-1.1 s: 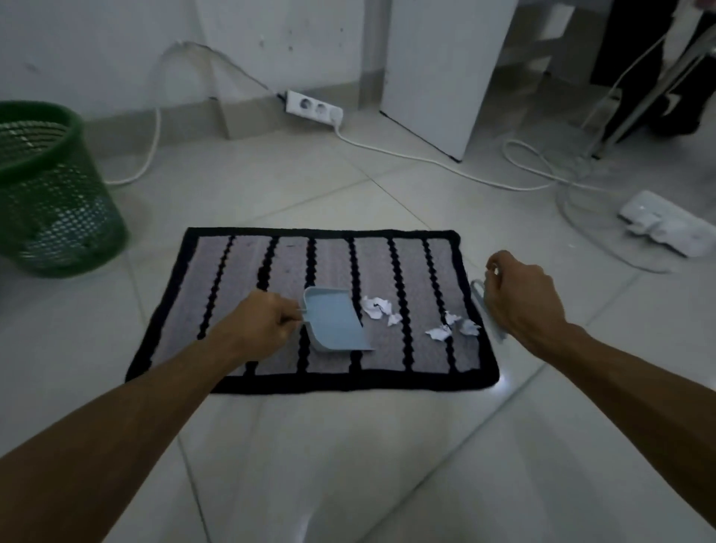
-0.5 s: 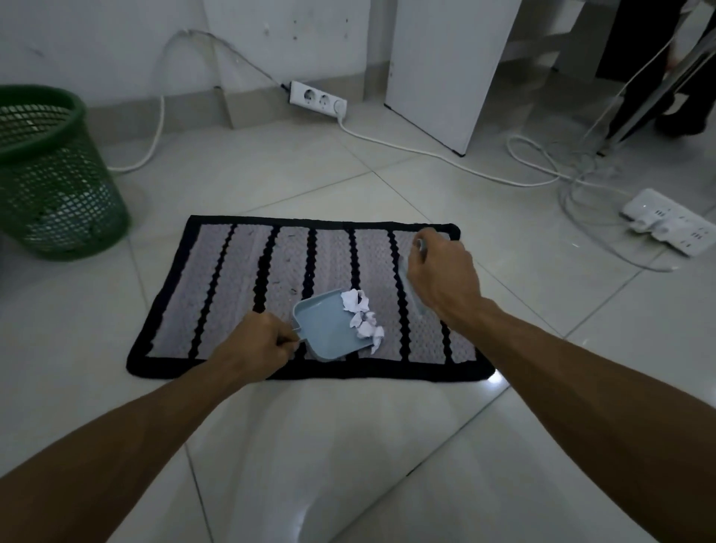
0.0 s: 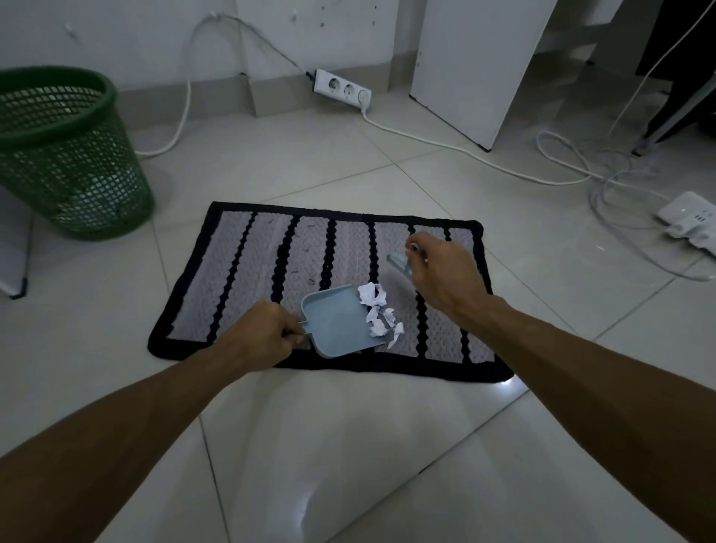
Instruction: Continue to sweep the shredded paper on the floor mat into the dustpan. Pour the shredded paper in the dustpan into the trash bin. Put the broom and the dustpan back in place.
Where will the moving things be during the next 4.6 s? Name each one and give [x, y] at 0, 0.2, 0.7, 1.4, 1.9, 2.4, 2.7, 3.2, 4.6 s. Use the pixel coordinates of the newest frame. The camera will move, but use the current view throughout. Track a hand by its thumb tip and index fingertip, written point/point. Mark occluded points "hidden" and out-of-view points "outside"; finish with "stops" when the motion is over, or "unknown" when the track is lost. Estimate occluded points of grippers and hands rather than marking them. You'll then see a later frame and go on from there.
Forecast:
small blue dustpan: [339, 321] [337, 324] [338, 327] [299, 289] [8, 75] outside outside [50, 250] [75, 273]
small blue hand brush: [403, 265] [371, 282] [380, 298] [345, 241] [193, 209] [110, 249] [114, 245] [112, 224] [69, 275]
white shredded paper scraps: [379, 312] [378, 315] [356, 319] [296, 297] outside hidden hidden hidden hidden
left hand: [301, 341]/[304, 346] [295, 342]/[303, 344] [296, 343]/[306, 343] [253, 319]/[262, 328] outside outside outside [21, 281]/[31, 290] [82, 323]/[53, 306]
right hand: [412, 246]/[409, 244] [373, 273]/[368, 275] [377, 284]/[376, 291] [357, 210]/[354, 210] [188, 167]/[188, 167] [103, 215]/[104, 212] [109, 208]/[110, 205] [105, 203]/[99, 199] [106, 298]/[73, 280]

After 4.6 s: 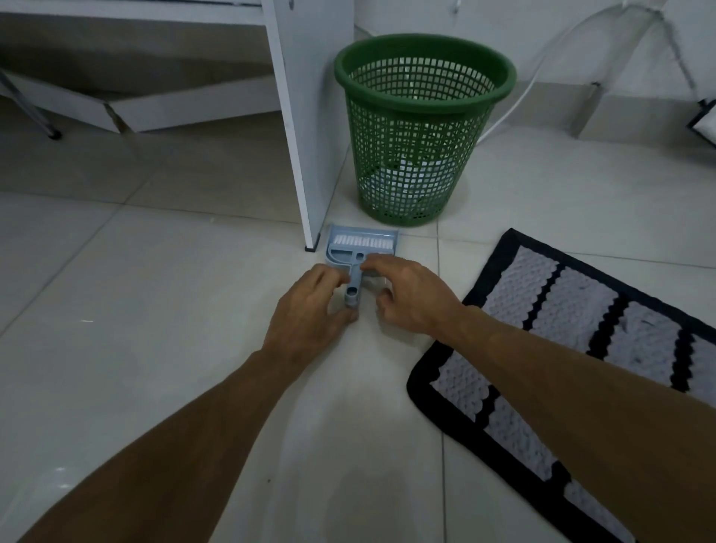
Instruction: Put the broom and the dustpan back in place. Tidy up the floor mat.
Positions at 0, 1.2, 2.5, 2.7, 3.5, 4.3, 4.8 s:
gray floor mat with black stripes: [604, 381] [649, 440] [618, 380] [619, 379] [609, 381] [642, 376] [655, 378]
left hand: [358, 316]/[346, 287] [484, 299]/[497, 263] [634, 338]/[532, 256] [630, 342]/[528, 258] [617, 344]/[594, 258] [626, 341]/[565, 244] [490, 284]/[431, 235]
right hand: [384, 297]/[364, 263] [608, 339]/[661, 306] [619, 322]/[644, 271] [621, 321]/[644, 271] [680, 291]/outside [630, 281]/[662, 247] [561, 289]/[572, 258]

